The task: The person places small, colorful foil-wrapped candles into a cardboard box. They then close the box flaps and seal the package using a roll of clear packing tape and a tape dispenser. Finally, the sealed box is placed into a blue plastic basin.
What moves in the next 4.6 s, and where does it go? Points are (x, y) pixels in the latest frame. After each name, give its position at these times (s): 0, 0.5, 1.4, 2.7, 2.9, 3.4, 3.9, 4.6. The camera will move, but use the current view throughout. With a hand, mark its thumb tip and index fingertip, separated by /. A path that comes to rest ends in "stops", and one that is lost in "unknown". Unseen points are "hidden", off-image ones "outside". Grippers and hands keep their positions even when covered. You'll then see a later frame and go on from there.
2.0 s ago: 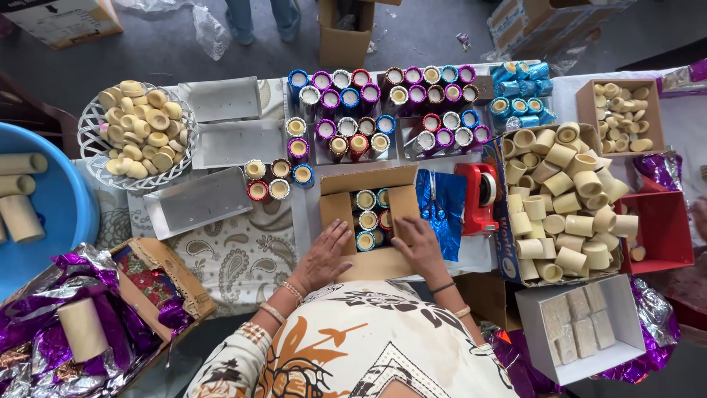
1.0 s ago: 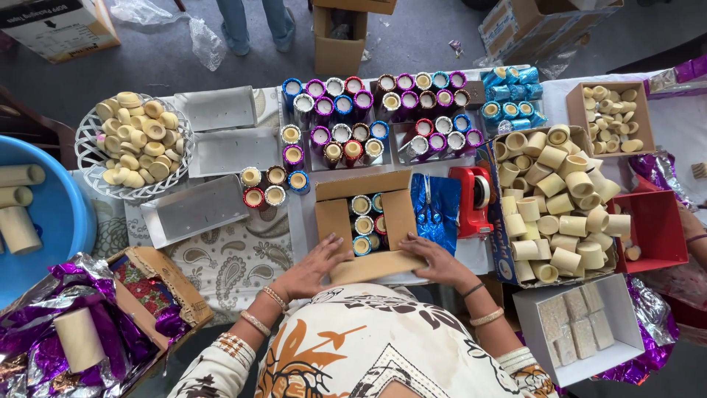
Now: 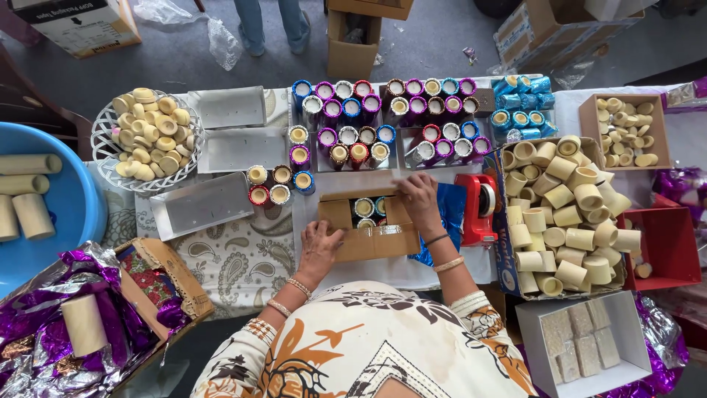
small brown cardboard box: (368, 224) (369, 225) (366, 223) (381, 224) stops
left hand: (340, 244)/(346, 232) (342, 241)/(339, 218) (339, 241)/(345, 223) (378, 247)/(385, 217) (379, 247)/(384, 219) (377, 247)/(381, 220) stops
right hand: (398, 191)/(395, 172) (395, 230)/(394, 217) (408, 205)/(426, 193) (498, 242)/(501, 235) (504, 239)/(505, 233) (494, 226)/(496, 226) (490, 236)/(490, 232) (461, 248)/(458, 248)

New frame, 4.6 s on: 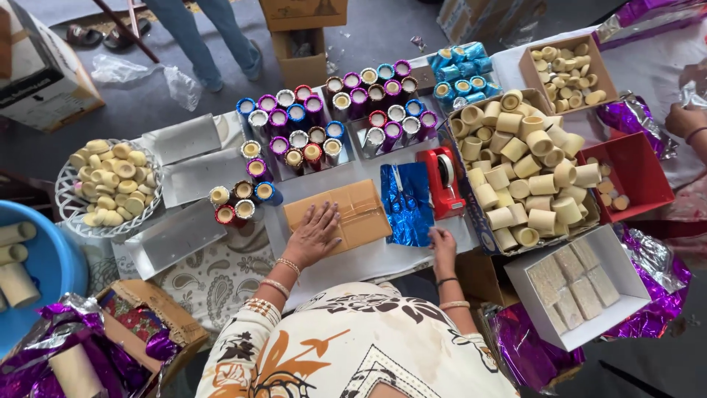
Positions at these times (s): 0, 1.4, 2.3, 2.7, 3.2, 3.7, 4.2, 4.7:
right hand: (433, 228)/(432, 228) (393, 218)/(393, 213) (455, 215)/(458, 213) (453, 214)/(459, 214) (454, 214)/(450, 215) (462, 224)/(464, 219) (464, 223)/(465, 225) (426, 211)/(426, 203)

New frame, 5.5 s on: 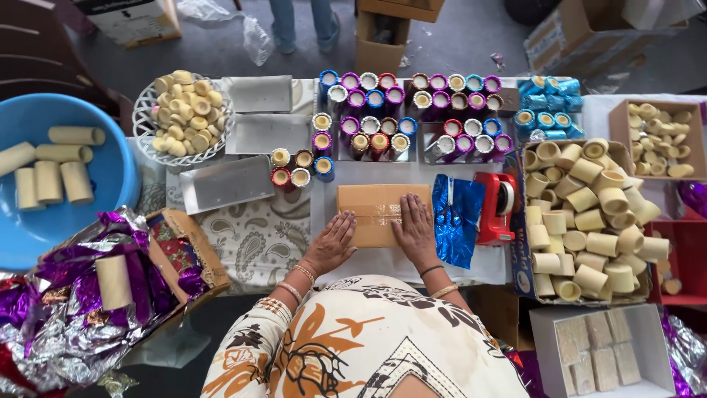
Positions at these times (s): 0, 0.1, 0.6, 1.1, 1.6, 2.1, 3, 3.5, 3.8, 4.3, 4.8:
rectangular metal tray: (228, 185) (228, 185) (228, 185) (221, 185) (205, 176) (191, 172) (177, 140) stops
rectangular metal tray: (266, 134) (266, 134) (266, 134) (266, 134) (266, 134) (266, 134) (235, 118) (199, 56) stops
rectangular metal tray: (257, 94) (257, 94) (257, 94) (257, 94) (257, 94) (257, 94) (257, 94) (262, 93) (272, 94) (261, 76) (261, 76)
left hand: (355, 247)/(354, 221) (346, 249)/(346, 225) (339, 246)/(342, 230) (247, 206)/(249, 193) (226, 201)/(229, 191) (225, 194)/(225, 190) (260, 143)/(261, 139) (287, 114)/(292, 115) (303, 118)/(311, 119) (291, 148)/(283, 133) (288, 165)/(283, 144)
right hand: (394, 221)/(404, 196) (392, 221)/(403, 196) (381, 223)/(401, 200) stops

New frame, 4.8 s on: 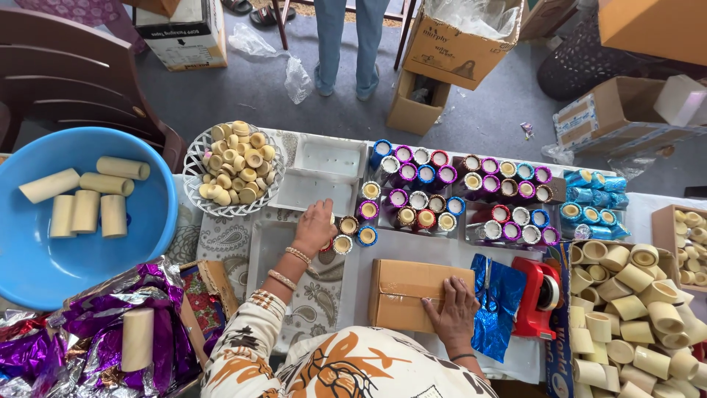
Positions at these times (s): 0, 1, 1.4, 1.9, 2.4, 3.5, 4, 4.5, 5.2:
silver foil-wrapped candle: (326, 220) (310, 141) stops
silver foil-wrapped candle: (371, 191) (371, 191) (371, 191) (370, 188) (343, 152) (353, 150) stops
purple foil-wrapped candle: (368, 210) (368, 210) (368, 210) (368, 210) (368, 210) (369, 211) (345, 163) (334, 155) (331, 149)
left hand: (331, 227)/(329, 205) (318, 145)/(315, 124) (356, 181)/(380, 173) (374, 188)/(377, 185) (335, 156)/(350, 142) (378, 217)/(382, 204) (348, 172)/(347, 150) (335, 148)/(347, 131) (351, 232)/(354, 217)

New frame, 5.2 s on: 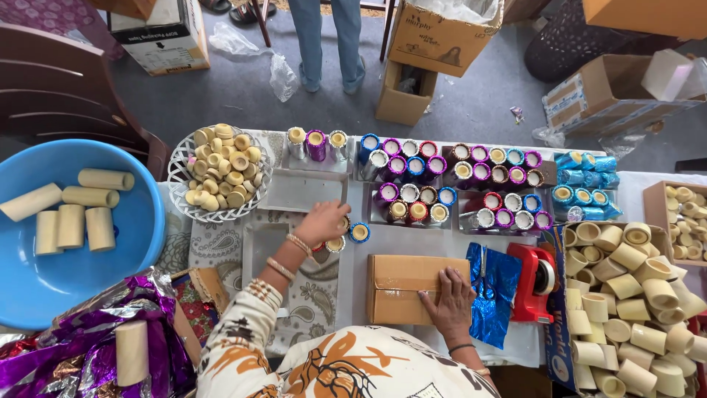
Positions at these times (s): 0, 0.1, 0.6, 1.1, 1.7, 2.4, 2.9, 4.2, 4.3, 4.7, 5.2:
brown foil-wrapped candle: (341, 224) (343, 225) (340, 224) (304, 179) hidden hidden (289, 185) stops
blue foil-wrapped candle: (359, 232) (359, 232) (359, 232) (359, 232) (359, 232) (359, 232) (365, 239) (311, 184) stops
left hand: (343, 230)/(345, 214) (345, 235)/(347, 217) (346, 229)/(348, 215) (313, 192)/(307, 171) (291, 183)/(290, 164) (289, 186)/(290, 170) (362, 247)/(369, 234) (350, 208)/(351, 207) (352, 209)/(353, 207) (327, 186)/(331, 176) (290, 177)/(294, 172)

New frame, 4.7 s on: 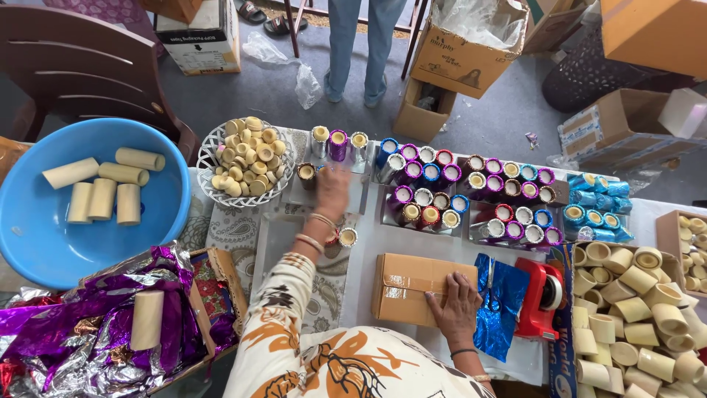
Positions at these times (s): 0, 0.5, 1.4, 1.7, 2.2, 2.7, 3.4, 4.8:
small brown cardboard box: (425, 291) (425, 295) (424, 277) (422, 275) (425, 280) (422, 287) stops
roll of brown packing tape: hidden (491, 322) (491, 322) (488, 308) (497, 326) (448, 291) (442, 298) (438, 291)
left hand: (341, 181)/(346, 171) (306, 170)/(310, 165) (432, 296)/(441, 271) (430, 296)/(438, 271) (430, 298)/(442, 278) (442, 306)/(443, 273) (427, 287)/(435, 270) (427, 280)/(426, 270)
right hand: (426, 294)/(449, 275) (427, 297)/(450, 279) (474, 285)/(486, 275) (479, 330)/(485, 324) (532, 334)/(519, 324) (472, 275)/(461, 273) (461, 289)/(455, 278) (456, 305)/(462, 292)

